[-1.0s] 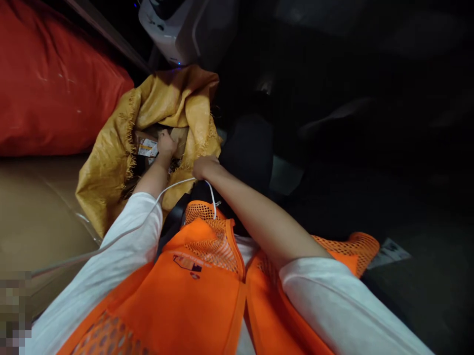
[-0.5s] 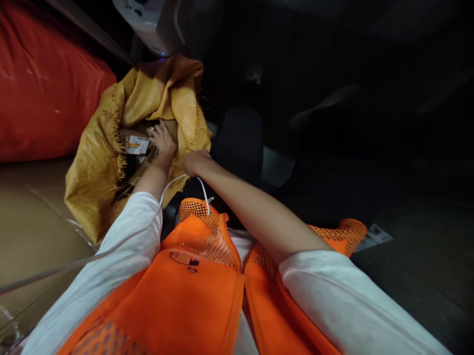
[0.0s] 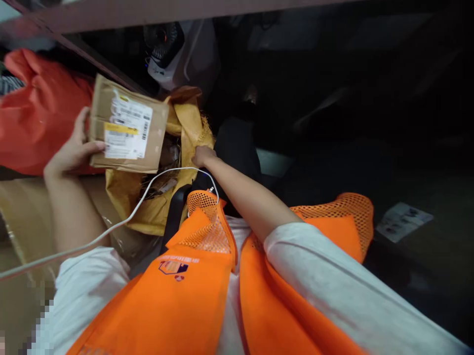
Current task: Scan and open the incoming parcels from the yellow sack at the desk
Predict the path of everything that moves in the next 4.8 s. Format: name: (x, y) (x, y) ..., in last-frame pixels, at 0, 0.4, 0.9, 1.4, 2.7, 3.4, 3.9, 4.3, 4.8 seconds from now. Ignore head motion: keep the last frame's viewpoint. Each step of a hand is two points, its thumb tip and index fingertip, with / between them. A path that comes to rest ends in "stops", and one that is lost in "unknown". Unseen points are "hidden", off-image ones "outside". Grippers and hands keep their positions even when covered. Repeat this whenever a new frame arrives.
taped cardboard parcel with yellow and white label: (129, 128) (158, 39) hidden hidden hidden hidden hidden hidden hidden
left hand: (113, 151)/(95, 112) (122, 154)/outside unknown

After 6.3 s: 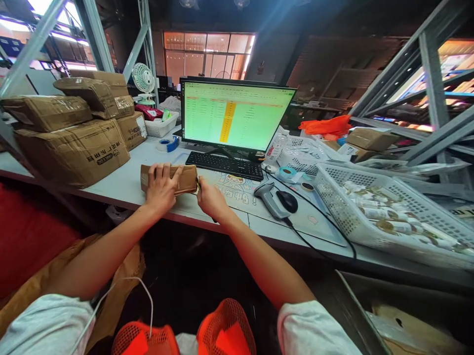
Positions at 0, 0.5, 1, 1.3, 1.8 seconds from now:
taped cardboard parcel with yellow and white label: (173, 179) (175, 172) (191, 183) (188, 183) (177, 185)
black and yellow utility knife: (200, 191) (211, 183) (205, 167) (205, 172) (236, 194)
left hand: (170, 190)/(183, 165) (171, 188)/(160, 159) (182, 198)/(171, 166) (179, 197)/(169, 167) (168, 188)/(155, 162)
right hand: (200, 190)/(199, 177) (208, 187)/(199, 173) (216, 171)/(196, 167) (212, 174)/(198, 168) (234, 197)/(231, 188)

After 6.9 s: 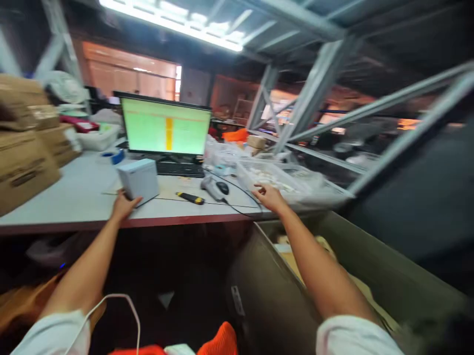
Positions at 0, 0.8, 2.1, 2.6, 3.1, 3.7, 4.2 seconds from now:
grey barcode scanner: (212, 187) (199, 182) (200, 187) stops
small white product box: (139, 181) (146, 188) hidden hidden hidden hidden hidden
left hand: (138, 195)/(127, 189) (140, 186)/(118, 170) unknown
right hand: (252, 191)/(252, 186) (199, 192)/(202, 190) (217, 185)/(221, 179) (218, 186)/(219, 179) stops

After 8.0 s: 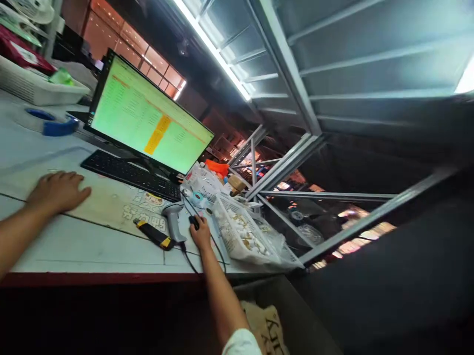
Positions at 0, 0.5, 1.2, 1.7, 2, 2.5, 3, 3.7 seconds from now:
black computer mouse: (194, 222) (193, 221) (194, 219) (196, 221) (198, 239) hidden hidden hidden
right hand: (191, 224)/(190, 216) (191, 220)/(193, 212) (191, 220)/(195, 214) (195, 215)/(199, 209) (154, 220)/(159, 205) (56, 262)/(61, 238) (55, 258)/(62, 240) unknown

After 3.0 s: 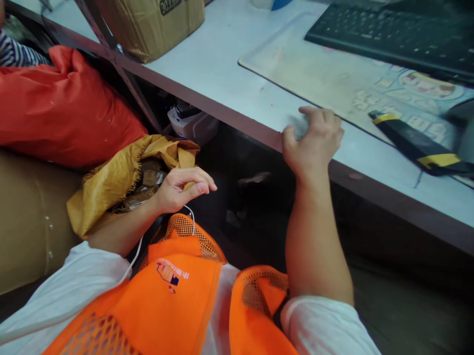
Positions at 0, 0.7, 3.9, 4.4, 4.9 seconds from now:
cardboard parcel with white beauty lettering: hidden hidden (153, 178) (140, 173) (360, 16)
left hand: (207, 188)/(209, 194) (218, 204)/(209, 207) (162, 181)/(160, 182) (138, 174)/(122, 158) (262, 113)/(300, 23)
right hand: (287, 126)/(295, 112) (211, 202)/(214, 202) (244, 202)/(247, 211) (245, 204)/(246, 209) (264, 206)/(259, 213)

